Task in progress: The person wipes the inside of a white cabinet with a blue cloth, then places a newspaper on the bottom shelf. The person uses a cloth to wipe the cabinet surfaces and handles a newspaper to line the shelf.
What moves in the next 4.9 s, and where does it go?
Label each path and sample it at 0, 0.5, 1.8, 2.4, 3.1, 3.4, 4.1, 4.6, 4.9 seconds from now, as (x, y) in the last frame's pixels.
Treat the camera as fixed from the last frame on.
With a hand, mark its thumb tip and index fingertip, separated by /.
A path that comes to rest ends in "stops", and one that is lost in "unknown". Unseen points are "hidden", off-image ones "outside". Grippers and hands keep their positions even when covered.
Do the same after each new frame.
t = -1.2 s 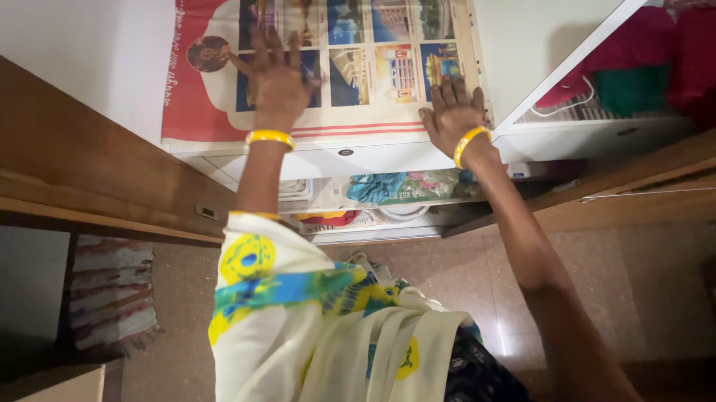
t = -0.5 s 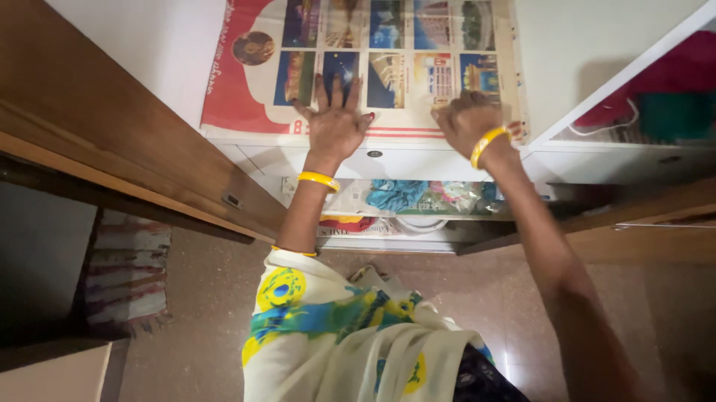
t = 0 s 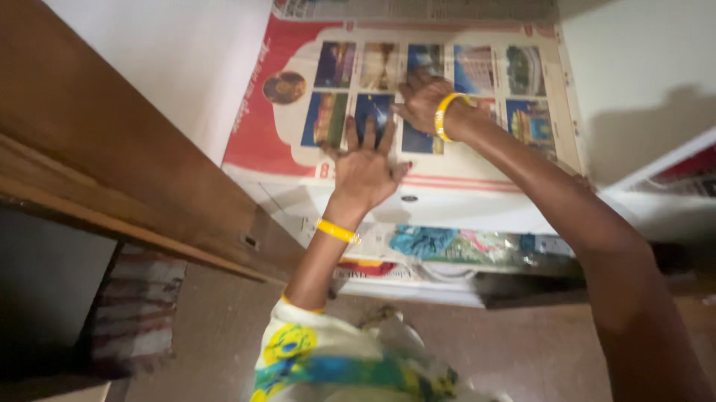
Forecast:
newspaper with red border and colour photos: (411, 85) (406, 91) (414, 91) (416, 89) (419, 89) (423, 89) (434, 82) (432, 75) (422, 69)
left hand: (410, 168)/(390, 125) (321, 125)/(301, 87) (320, 117)/(304, 79) (324, 118)/(306, 78) (322, 118)/(300, 82) (324, 118)/(300, 79) (320, 122)/(297, 93) stops
right hand: (397, 111)/(406, 87) (389, 74)/(409, 66) (481, 26)/(500, 12) (481, 21)/(499, 9) (307, 62)/(314, 35) (306, 64)/(316, 40) (313, 50)/(310, 40) (300, 28)/(299, 10) (321, 99)/(315, 80)

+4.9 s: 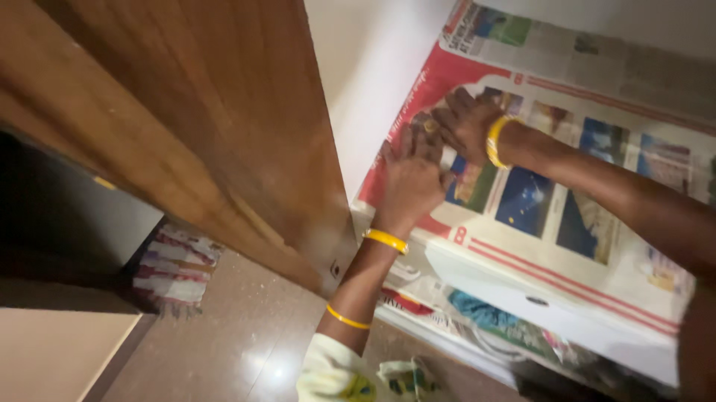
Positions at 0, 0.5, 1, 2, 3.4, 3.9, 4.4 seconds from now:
newspaper with red border and colour photos: (571, 151) (566, 154) (563, 156) (558, 188) (502, 167) hidden hidden
left hand: (450, 172)/(434, 131) (457, 172)/(439, 133) (456, 204)/(444, 169) (548, 300)/(548, 254) (450, 351)/(421, 317) outside outside
right hand: (444, 141)/(443, 117) (471, 166)/(468, 133) (462, 160)/(461, 134) (552, 301)/(578, 264) (583, 267)/(601, 239) outside outside

